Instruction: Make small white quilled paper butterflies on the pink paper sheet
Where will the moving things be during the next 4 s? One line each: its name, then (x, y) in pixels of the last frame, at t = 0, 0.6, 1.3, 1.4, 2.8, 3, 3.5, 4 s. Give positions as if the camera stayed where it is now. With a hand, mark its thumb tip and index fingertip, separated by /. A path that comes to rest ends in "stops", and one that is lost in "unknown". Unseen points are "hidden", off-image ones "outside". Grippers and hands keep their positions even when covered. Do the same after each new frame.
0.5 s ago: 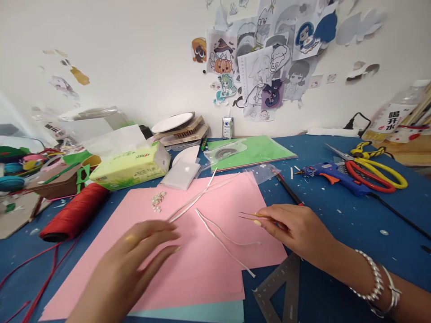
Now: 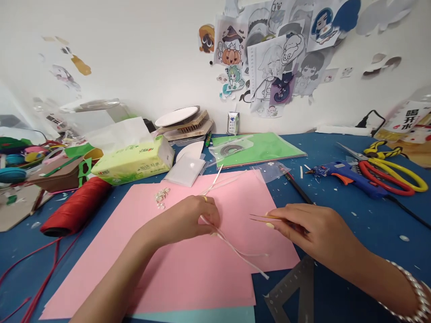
yellow tweezers: (275, 220) (277, 221) (275, 217) (275, 216) (279, 216) (286, 203) (278, 237) (272, 237)
short folded white paper strip: (232, 246) (240, 229) (249, 192) (249, 193) (256, 201) (256, 203) (255, 207) (257, 215)
left hand: (215, 229)/(220, 230) (226, 217)/(227, 225) (235, 202)/(235, 203) (234, 202)/(234, 203) (241, 209)/(241, 210) (241, 208)/(240, 212) (245, 211)/(246, 211) (248, 216)/(252, 205)
right hand: (276, 221)/(268, 219) (276, 222)/(272, 224) (279, 224)/(277, 230) (278, 220)/(277, 227) (286, 219)/(284, 228) (294, 208)/(294, 217) (279, 243)/(276, 244) (272, 241)/(274, 242)

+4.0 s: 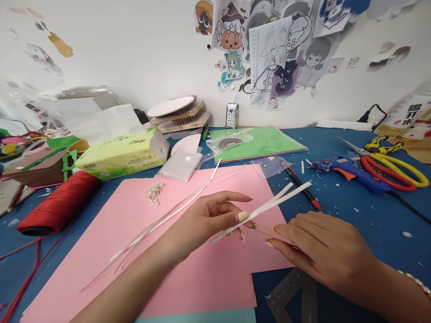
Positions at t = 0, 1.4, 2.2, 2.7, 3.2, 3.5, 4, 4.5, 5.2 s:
yellow tweezers: (275, 236) (287, 233) (268, 248) (267, 241) (271, 230) (276, 221) (276, 225) (277, 212) (270, 246)
short folded white paper strip: (259, 212) (255, 227) (262, 252) (259, 249) stops
left hand: (250, 213)/(253, 202) (241, 213)/(247, 213) (262, 249)/(262, 250) (250, 234)/(252, 242) (239, 206)/(231, 213) (236, 201)/(233, 206) (222, 184)/(213, 207) (229, 195)/(233, 200) (231, 230)/(245, 238)
right hand: (276, 240)/(277, 241) (291, 240)/(289, 248) (292, 263)/(272, 250) (281, 251)/(271, 242) (280, 235)/(278, 235) (284, 222)/(282, 226) (279, 227)/(276, 223) (288, 216)/(275, 212) (276, 246)/(266, 240)

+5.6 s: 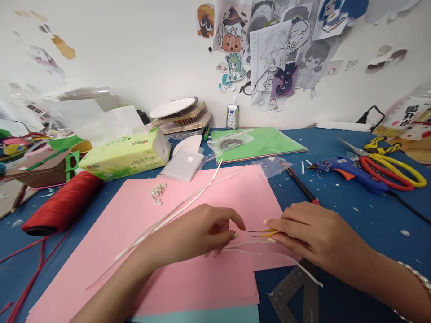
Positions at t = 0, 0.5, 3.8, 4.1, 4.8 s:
yellow tweezers: (269, 233) (273, 231) (309, 226) (309, 223) (320, 201)
short folded white paper strip: (260, 248) (260, 248) (260, 248) (260, 248) (268, 198)
left hand: (233, 230)/(245, 235) (236, 195)/(244, 194) unknown
right hand: (279, 234)/(266, 228) (275, 231)/(265, 231) (296, 203)/(283, 221) (296, 201)/(285, 219) (325, 193)/(307, 204)

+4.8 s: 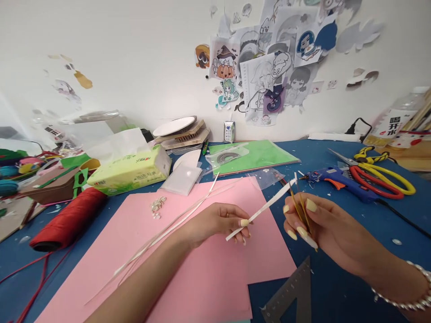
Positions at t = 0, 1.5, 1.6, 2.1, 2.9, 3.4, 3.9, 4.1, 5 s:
yellow tweezers: (300, 211) (268, 220) (268, 220) (279, 206) (283, 197) (282, 202) (285, 200) (281, 206) (283, 203)
short folded white paper strip: (261, 210) (252, 208) (253, 208) (251, 207) (226, 177) (246, 198) (255, 208) (251, 203) (250, 204)
left hand: (249, 223)/(251, 227) (250, 221)/(254, 219) (250, 222)/(253, 219) (249, 222)/(252, 219) (226, 195)/(227, 194) (239, 210)/(245, 216) (245, 225)/(253, 231) (241, 215)/(249, 221) (242, 218)/(251, 225)
right hand: (304, 204)/(289, 214) (280, 222)/(272, 221) (280, 222)/(273, 222) (289, 209)/(281, 209) (289, 198)/(283, 197) (286, 204)/(277, 201) (286, 203)/(278, 201) (286, 208)/(276, 204) (287, 204)/(276, 201)

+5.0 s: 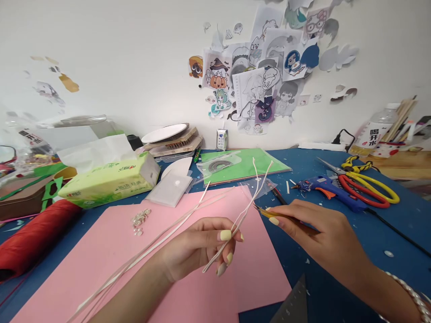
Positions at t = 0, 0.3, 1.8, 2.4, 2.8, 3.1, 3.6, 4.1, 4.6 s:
yellow tweezers: (276, 216) (277, 220) (296, 216) (271, 244) (271, 233) (271, 231) (271, 234) (271, 227) (271, 223)
short folded white paper strip: (240, 220) (241, 220) (249, 224) (249, 241) stops
left hand: (232, 236)/(242, 242) (232, 235)/(241, 242) (235, 232)/(236, 231) (262, 256)/(265, 232) (244, 229)/(245, 240) (237, 218)/(246, 220) (232, 212)/(234, 227) (231, 213)/(230, 226) (228, 210)/(222, 228)
right hand: (280, 218)/(269, 213) (283, 222)/(270, 215) (303, 220)/(292, 213) (277, 245)/(265, 239) (278, 236)/(267, 230) (277, 235)/(267, 229) (276, 238)/(263, 232) (275, 230)/(264, 224) (274, 224)/(265, 222)

